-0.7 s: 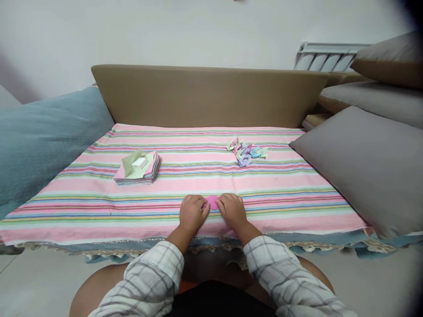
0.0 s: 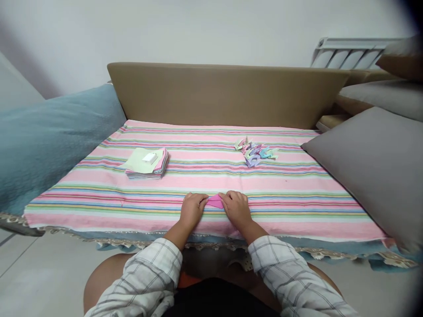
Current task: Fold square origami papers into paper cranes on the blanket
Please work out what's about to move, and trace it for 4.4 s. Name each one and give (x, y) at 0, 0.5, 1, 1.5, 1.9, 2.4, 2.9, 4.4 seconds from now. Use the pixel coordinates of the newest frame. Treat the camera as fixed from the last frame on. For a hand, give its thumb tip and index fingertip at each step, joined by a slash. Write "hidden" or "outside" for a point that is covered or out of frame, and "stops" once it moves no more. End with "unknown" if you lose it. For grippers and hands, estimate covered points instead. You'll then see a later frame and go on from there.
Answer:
left hand: (207, 199)/(209, 198) (206, 201)/(209, 198) (204, 201)/(209, 202) (202, 202)/(208, 200) (204, 202)/(208, 198) (204, 202)/(208, 201) (205, 202)/(208, 202) (207, 211)/(204, 204)

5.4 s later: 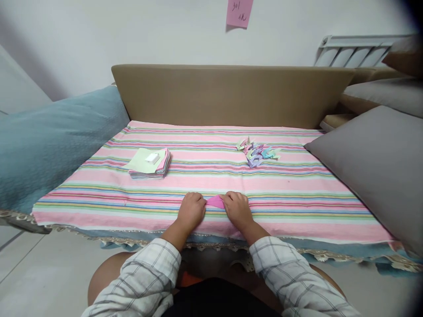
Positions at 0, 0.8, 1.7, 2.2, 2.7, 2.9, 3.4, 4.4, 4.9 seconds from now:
bright pink origami paper: (215, 202) (226, 201) (230, 200) (227, 200) (224, 199) stops
left hand: (204, 204)/(207, 204) (217, 213)/(225, 198) (220, 214)/(226, 201) (219, 213)/(226, 200) (220, 201)/(221, 202) (214, 191)/(216, 191) (225, 226)/(226, 203) (224, 223)/(225, 201) (217, 229)/(222, 205)
right hand: (223, 201)/(220, 197) (232, 198)/(227, 194) (239, 203)/(236, 194) (233, 208)/(229, 200) (228, 206)/(226, 199) (229, 197)/(226, 195) (231, 197)/(227, 194) (221, 216)/(222, 197) (224, 224)/(221, 203)

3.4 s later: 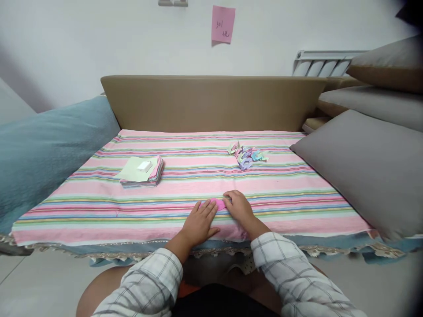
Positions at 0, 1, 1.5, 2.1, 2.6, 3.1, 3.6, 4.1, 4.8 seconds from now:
bright pink origami paper: (219, 204) (216, 204) (218, 205) (218, 205) (213, 206) (214, 208) (209, 206) (213, 206) (213, 205)
left hand: (220, 230)/(220, 207) (219, 227)/(219, 205) (212, 234)/(217, 209) (212, 234)/(214, 213) (211, 234)/(216, 212) (212, 234)/(216, 212) (208, 232)/(208, 210) (211, 211)/(211, 209) (212, 209)/(207, 211)
right hand: (224, 200)/(221, 198) (216, 220)/(216, 202) (219, 228)/(215, 208) (224, 228)/(219, 209) (216, 223)/(214, 206) (215, 219)/(213, 206) (217, 217)/(213, 206) (217, 214)/(213, 206) (218, 210)/(219, 211)

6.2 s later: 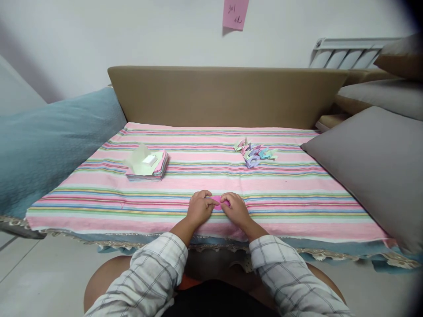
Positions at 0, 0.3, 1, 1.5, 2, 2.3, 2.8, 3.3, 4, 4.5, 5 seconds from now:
left hand: (213, 204)/(218, 203) (213, 204)/(218, 203) (213, 204)/(218, 204) (211, 204)/(218, 204) (212, 207)/(217, 207) (213, 215)/(221, 210) (215, 216)/(221, 207) (215, 217)/(222, 206) (208, 212)/(216, 209) (208, 210)/(217, 209) (213, 211)/(214, 209)
right hand: (223, 204)/(221, 202) (227, 204)/(220, 202) (226, 205)/(218, 207) (227, 207)/(217, 207) (226, 207)/(217, 207) (226, 205)/(219, 204) (229, 206)/(222, 202) (229, 211)/(223, 207) (228, 207)/(221, 201) (221, 210)/(218, 199) (220, 209)/(219, 206)

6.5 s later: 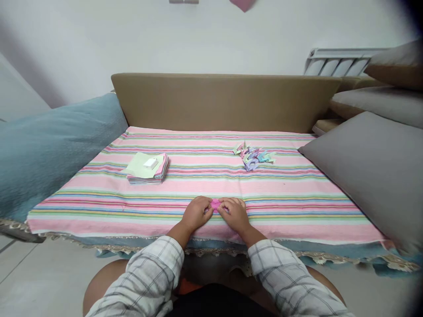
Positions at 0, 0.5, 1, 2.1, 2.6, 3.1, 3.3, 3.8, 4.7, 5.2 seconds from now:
left hand: (212, 208)/(210, 212) (211, 207)/(208, 211) (212, 207)/(215, 202) (210, 209)/(217, 209) (209, 214)/(218, 210) (216, 210)/(214, 210) (214, 209)/(218, 208) (215, 208)/(217, 203) (213, 200)/(213, 192) (216, 215)/(220, 205)
right hand: (218, 208)/(220, 211) (219, 206)/(220, 209) (222, 205)/(218, 204) (222, 206)/(215, 202) (224, 206)/(215, 202) (224, 208)/(216, 207) (219, 213)/(217, 207) (218, 204)/(217, 203) (220, 198)/(223, 203) (220, 198)/(224, 204)

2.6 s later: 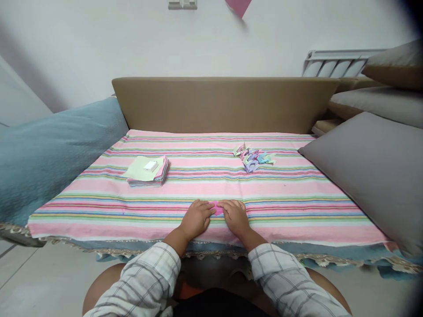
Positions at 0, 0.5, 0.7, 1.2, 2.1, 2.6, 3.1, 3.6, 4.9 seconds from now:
left hand: (209, 216)/(218, 213) (216, 212)/(214, 212) (214, 211)/(218, 210) (215, 210)/(217, 205) (213, 202)/(213, 194) (217, 217)/(220, 207) stops
right hand: (224, 208)/(215, 204) (224, 210)/(217, 210) (219, 215)/(218, 209) (219, 206)/(218, 205) (220, 200)/(224, 205) (220, 200)/(225, 206) (221, 198)/(227, 199) (218, 224)/(217, 205) (226, 209)/(222, 206)

